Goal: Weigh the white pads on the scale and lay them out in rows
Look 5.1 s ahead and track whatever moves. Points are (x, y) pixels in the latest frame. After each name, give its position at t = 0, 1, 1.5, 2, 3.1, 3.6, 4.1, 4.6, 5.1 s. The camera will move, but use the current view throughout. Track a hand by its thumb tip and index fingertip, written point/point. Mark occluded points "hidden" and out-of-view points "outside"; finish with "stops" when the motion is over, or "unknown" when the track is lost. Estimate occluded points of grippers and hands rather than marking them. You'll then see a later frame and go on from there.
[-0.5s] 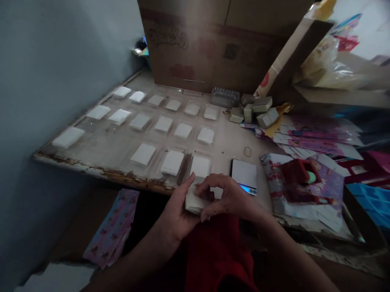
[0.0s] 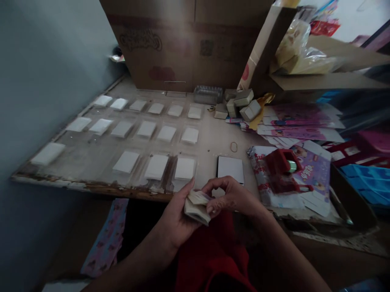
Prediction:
thin stack of white pads with backing card: (197, 207) (209, 202) (207, 203) (211, 205) (209, 206) (208, 207) (208, 207) (203, 206) (205, 214)
small batch of white pads: hidden hidden hidden hidden hidden hidden (219, 179) (227, 164) (226, 165)
left hand: (197, 178)/(206, 184) (210, 177)/(217, 183) unknown
right hand: (207, 211)/(202, 198) (215, 189)/(209, 187) (212, 210)/(208, 192) (219, 207)/(212, 189) (217, 204)/(211, 188) (218, 186)/(214, 179) (227, 176)/(223, 174) (230, 178)/(228, 165) (244, 165)/(244, 160)

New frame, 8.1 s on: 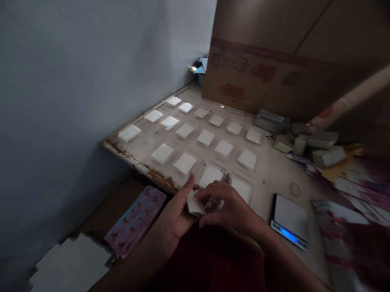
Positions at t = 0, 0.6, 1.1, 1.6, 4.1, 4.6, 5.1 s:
thin stack of white pads with backing card: (196, 203) (255, 253) (264, 250) (265, 236) hidden hidden hidden
small batch of white pads: hidden hidden (307, 219) (293, 213) stops
thick bundle of white pads: (330, 158) (330, 158) (330, 158) (330, 158) (330, 158) (322, 138) (284, 202)
right hand: (199, 228)/(196, 200) (268, 255)/(257, 235) (331, 233)/(323, 222) (310, 232)/(306, 219) outside (321, 154)/(346, 135) (298, 226)/(328, 166)

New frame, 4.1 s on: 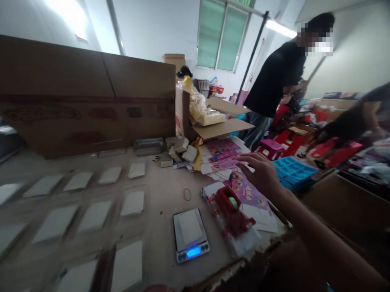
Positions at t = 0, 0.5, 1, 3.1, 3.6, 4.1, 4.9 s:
thick bundle of white pads: (190, 154) (179, 146) (136, 267) outside outside outside outside
right hand: (237, 163)/(235, 159) (183, 160)/(184, 141) outside/(114, 222) outside outside outside (349, 197)/(353, 194)

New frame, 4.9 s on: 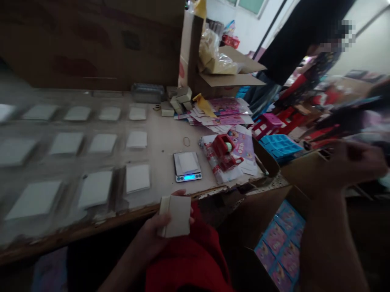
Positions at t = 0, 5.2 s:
thick bundle of white pads: (175, 216) (159, 218)
left hand: (169, 213)/(182, 193) (164, 204)/(171, 207)
right hand: (323, 143)/(328, 142) (190, 166)/(187, 167)

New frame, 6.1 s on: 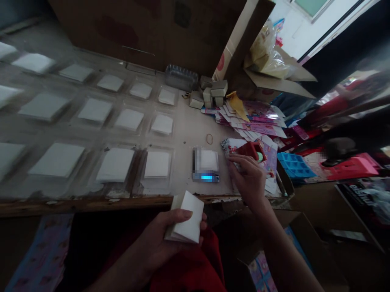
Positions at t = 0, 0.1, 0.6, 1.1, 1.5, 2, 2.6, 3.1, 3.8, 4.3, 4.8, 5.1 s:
thick bundle of white pads: (186, 217) (186, 219) (185, 226) (183, 217) (185, 223) (187, 226) (190, 219) (185, 209) (188, 223) (186, 220) (186, 224) (190, 226)
left hand: (193, 210)/(199, 213) (195, 212)/(200, 215) (194, 220)/(200, 220) (197, 230)/(195, 211) (197, 211)/(199, 209) unknown
right hand: (230, 164)/(227, 160) (231, 164)/(228, 160) (228, 164)/(224, 162) (201, 216)/(200, 204) (191, 241)/(195, 226) (197, 233)/(196, 234) (241, 169)/(240, 169) (217, 166)/(216, 163) (232, 172)/(231, 167) (194, 237)/(195, 217) (194, 240)/(194, 228) (215, 173)/(213, 172)

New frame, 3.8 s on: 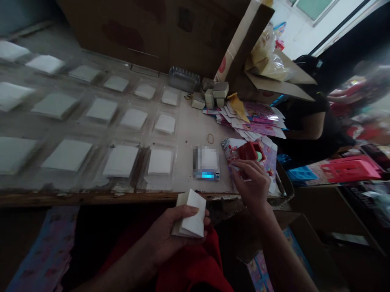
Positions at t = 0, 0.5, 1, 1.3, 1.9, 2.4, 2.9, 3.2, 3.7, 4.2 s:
thick bundle of white pads: (190, 215) (188, 212) (187, 215) (192, 218) (184, 203) (187, 202) (189, 195) (192, 195) (190, 200) (187, 205)
left hand: (196, 209)/(201, 209) (202, 210)/(203, 207) (202, 210)/(203, 209) (204, 221)/(203, 212) (192, 201)/(196, 201) (193, 199)/(201, 199) (190, 190)/(199, 186) (189, 187)/(196, 188) unknown
right hand: (232, 169)/(231, 164) (195, 229)/(196, 210) (195, 231)/(195, 219) (215, 170)/(214, 169) (210, 167)/(210, 168) (210, 165)/(208, 165) (219, 158)/(214, 156) (202, 204)/(194, 199) (214, 194)/(212, 189) (211, 169)/(210, 167)

